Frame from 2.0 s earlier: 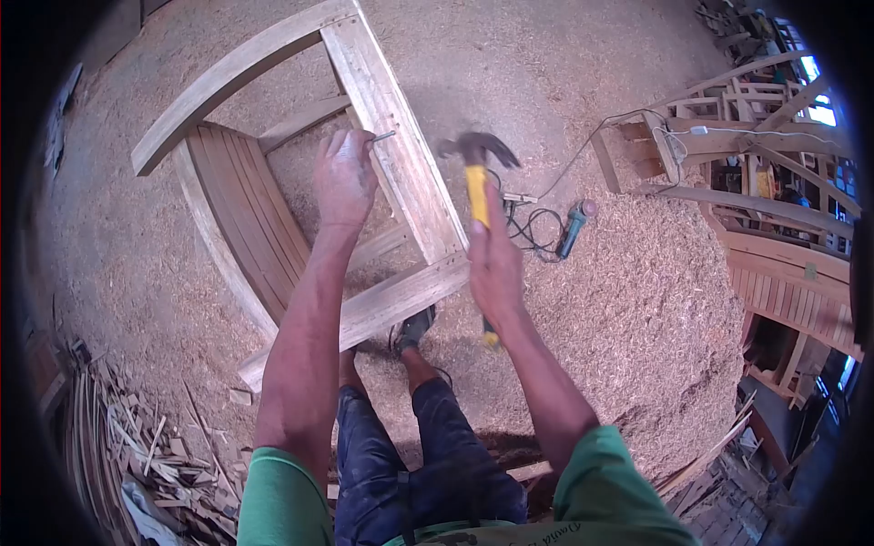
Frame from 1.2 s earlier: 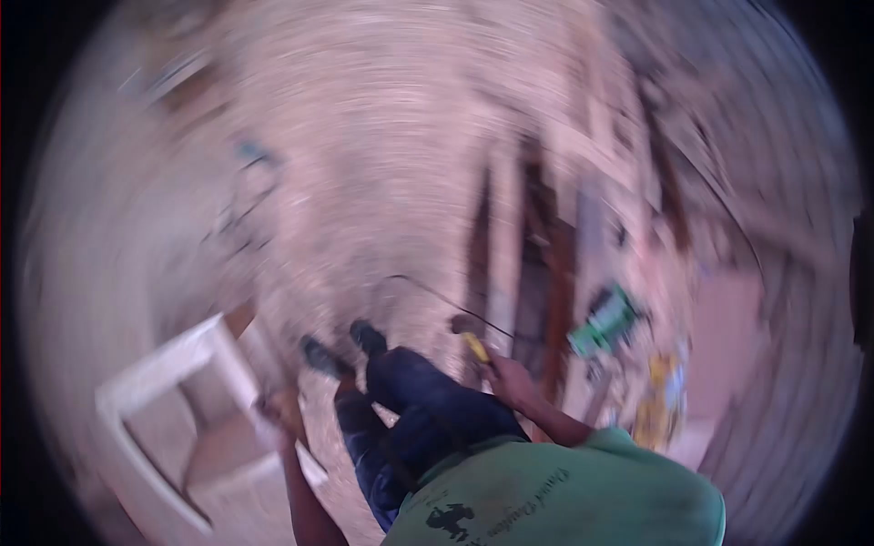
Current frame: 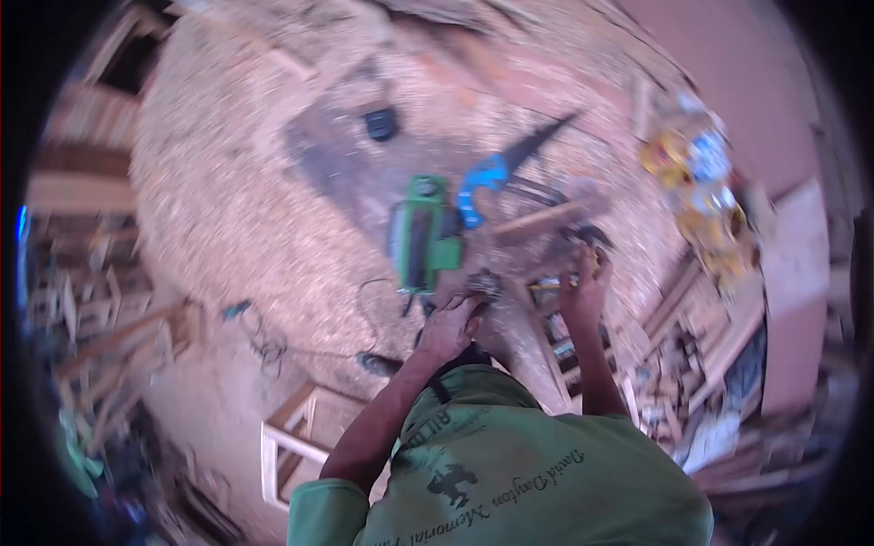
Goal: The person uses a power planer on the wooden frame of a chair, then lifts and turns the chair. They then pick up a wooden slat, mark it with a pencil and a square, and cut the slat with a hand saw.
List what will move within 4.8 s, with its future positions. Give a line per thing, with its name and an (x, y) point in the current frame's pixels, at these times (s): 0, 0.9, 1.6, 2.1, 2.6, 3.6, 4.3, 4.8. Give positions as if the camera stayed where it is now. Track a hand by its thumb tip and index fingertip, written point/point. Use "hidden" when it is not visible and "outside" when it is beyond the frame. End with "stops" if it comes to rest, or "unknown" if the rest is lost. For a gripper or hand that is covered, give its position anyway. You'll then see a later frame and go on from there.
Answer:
wooden chair frame: (307, 444) (284, 485) (280, 488) (268, 476) (266, 471) (279, 481) (287, 491) (282, 483)
green power planer: (425, 235) (414, 262) (256, 417) (247, 407) (247, 403) (256, 420) (256, 472) (255, 448)
left hand: (481, 321)/(481, 295) (312, 445)/(306, 454) (262, 438)/(283, 438) (263, 439)/(283, 438) (262, 434)/(286, 437) (289, 451)/(302, 449) stops
right hand: (567, 271)/(583, 243) (403, 213)/(393, 237) (237, 414)/(246, 414) (245, 416)/(244, 405) (244, 412)/(245, 402) (252, 426)/(251, 417) (251, 486)/(251, 473) (251, 461)/(252, 450)

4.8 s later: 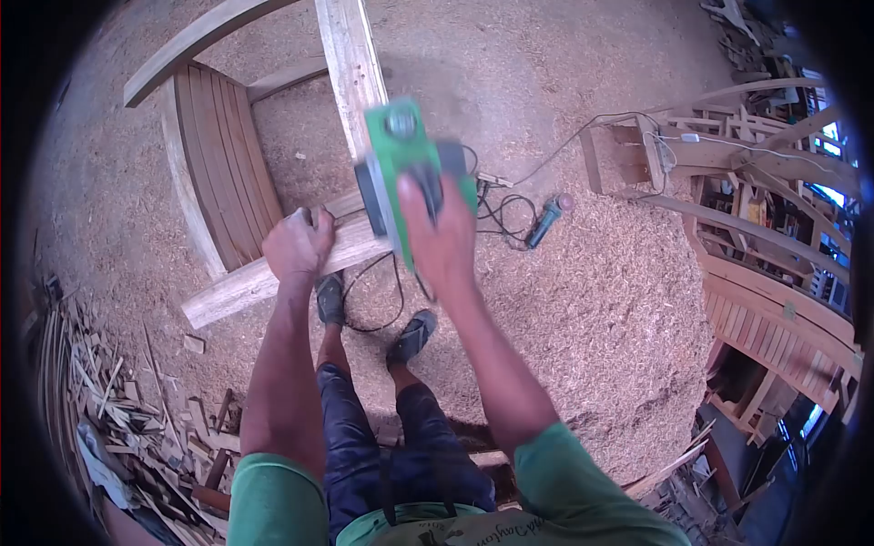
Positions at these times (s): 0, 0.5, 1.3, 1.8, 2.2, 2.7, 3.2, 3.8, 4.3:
wooden chair frame: (273, 150) (270, 130) (267, 113) (268, 133) (272, 142) (264, 123) (260, 117) (260, 127) (271, 147)
green power planer: (412, 180) (424, 229) outside (365, 22) (430, 270) (409, 194) (360, 44) outside (411, 276)
right hand: (404, 183)/(418, 188) (425, 269)/(438, 267) outside outside/(372, 12) (433, 310)/(447, 297) (409, 231)/(422, 235) (351, 39)/(372, 63) outside (406, 319)/(425, 304)

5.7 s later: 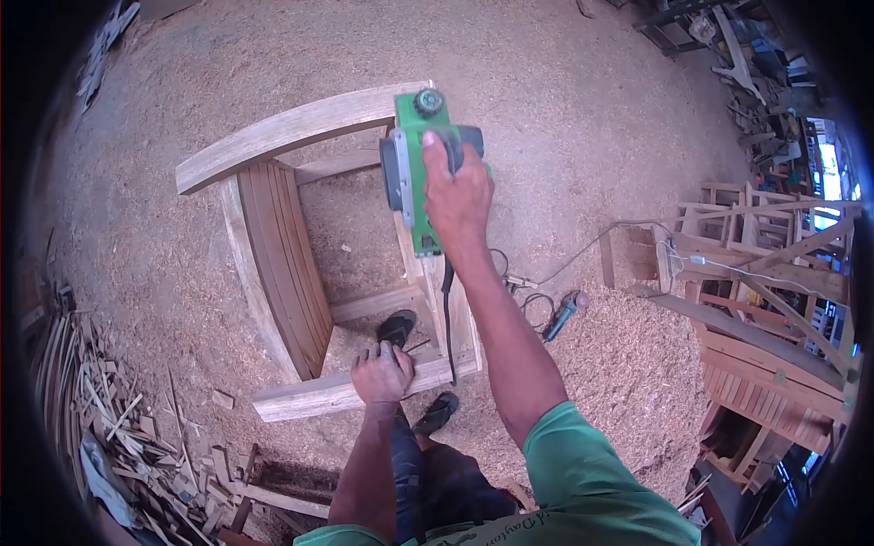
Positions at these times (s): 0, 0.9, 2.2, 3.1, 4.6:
wooden chair frame: (335, 253) (360, 286) (334, 253) (353, 281) (338, 245)
green power planer: (427, 167) (478, 404) (443, 201) (476, 358) (431, 137)
right hand: (427, 140)/(438, 163) (471, 438)/(485, 422) (433, 193)/(453, 209) (472, 383)/(483, 365) (429, 106)/(442, 134)

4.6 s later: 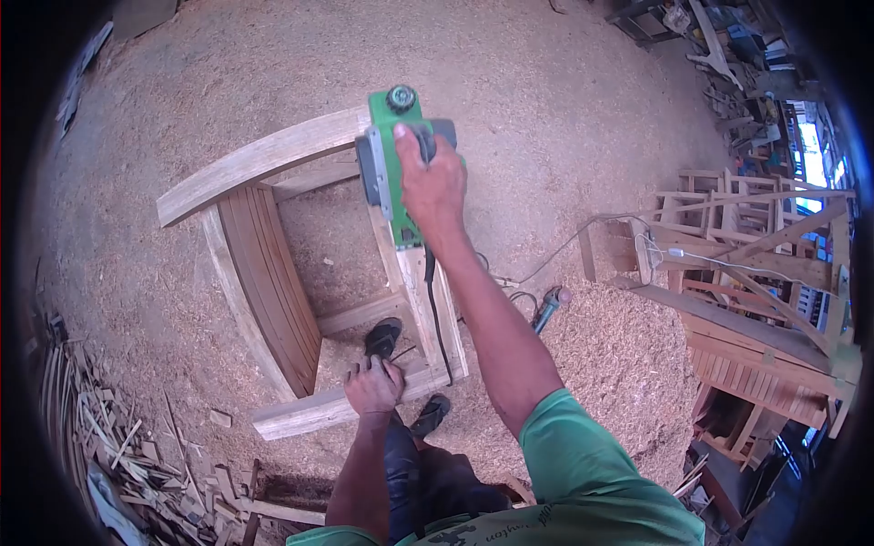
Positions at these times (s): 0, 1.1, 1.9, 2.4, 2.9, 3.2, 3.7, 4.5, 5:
wooden chair frame: (321, 266) (336, 311) (349, 316) (345, 311) (340, 314) (341, 324) (328, 345) (355, 324) (354, 314)
green power planer: (403, 161) (497, 414) (486, 376) (463, 386) (406, 407) (364, 422) (293, 441) (358, 430) (484, 373)
left hand: (386, 365)/(379, 367) (382, 364)/(375, 367) (380, 361)/(371, 366) (347, 363)/(338, 350) (236, 433)/(251, 413) (230, 437)/(255, 417) (240, 438)/(256, 419) (248, 439)/(254, 421) (253, 433)/(251, 420)
right hand: (400, 133)/(414, 156) (504, 441)/(513, 428) (508, 416)/(512, 386) (479, 427)/(484, 396) (425, 447)/(433, 417) (375, 465)/(385, 434) (295, 484)/(303, 453) (343, 489)/(347, 453) (503, 412)/(511, 385)

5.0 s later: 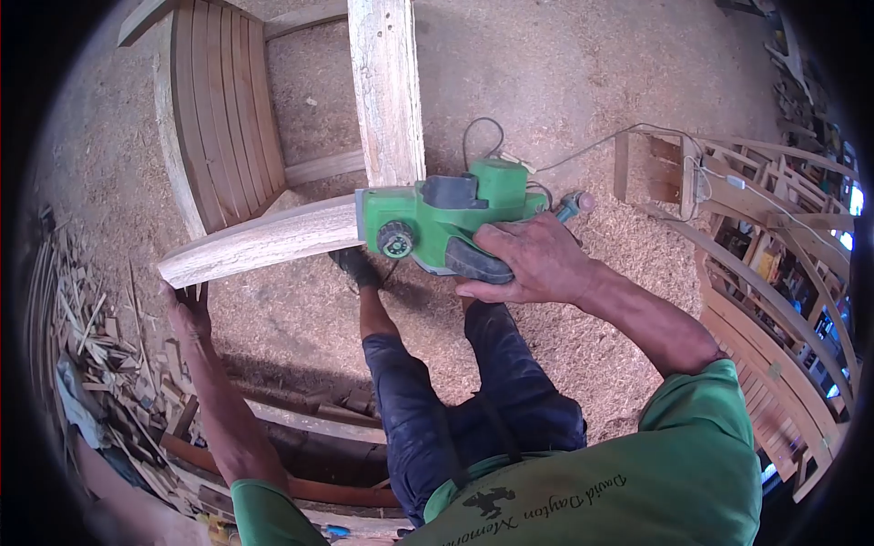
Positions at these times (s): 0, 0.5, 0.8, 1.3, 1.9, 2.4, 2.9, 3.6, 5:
wooden chair frame: (294, 123) (285, 115) (273, 126) (245, 149) (254, 134) (233, 70) (260, 72) (200, 181) (154, 178)
green power planer: (451, 218) (376, 224) (327, 235) (224, 269) (176, 282) (272, 291) (594, 335) (553, 295) (356, 131)
left hand: (159, 282)/(168, 269) (163, 284)/(169, 267) (162, 284)/(171, 266) (165, 297)/(176, 268) (183, 307)/(200, 286) (188, 327)/(196, 313) (404, 130)/(376, 137) (241, 305)/(221, 298) (231, 164)/(247, 182)
right hand: (468, 294)/(492, 250) (383, 310)/(405, 260) (327, 320)/(351, 266) (221, 343)/(236, 294) (155, 359)/(166, 314) (239, 379)/(278, 320) (594, 330)/(597, 326) (557, 305)/(563, 302) (378, 192)/(403, 156)

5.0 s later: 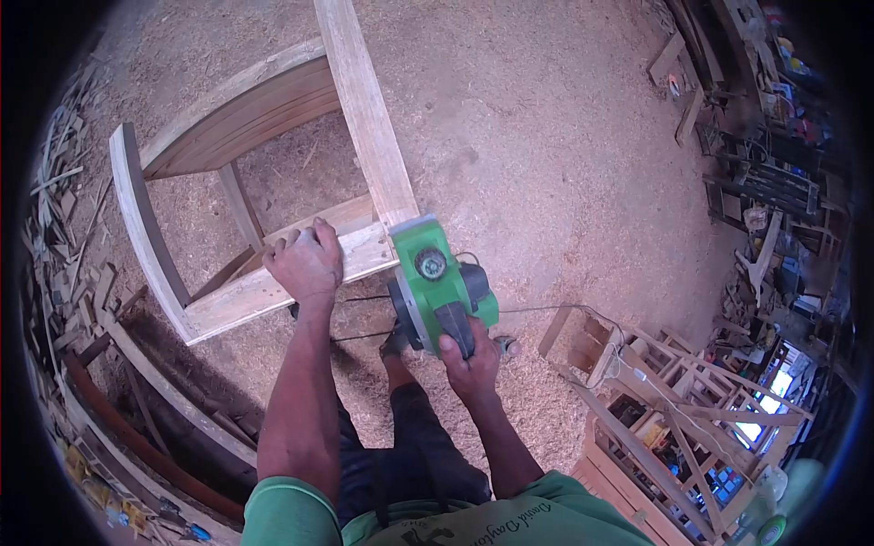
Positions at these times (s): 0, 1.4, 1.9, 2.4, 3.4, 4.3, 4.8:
wooden chair frame: (259, 184) (239, 162) (237, 154) (249, 181) (249, 171) (235, 149) (240, 158)
green power planer: (437, 284) (380, 134) (330, 20) (351, 64) (410, 223) (357, 87) (328, 9)
right hand: (437, 335)/(455, 315) (377, 156)/(400, 166) outside/(354, 13) (331, 20)/(365, 39) (405, 265)/(427, 263) (341, 94)/(371, 113) outside

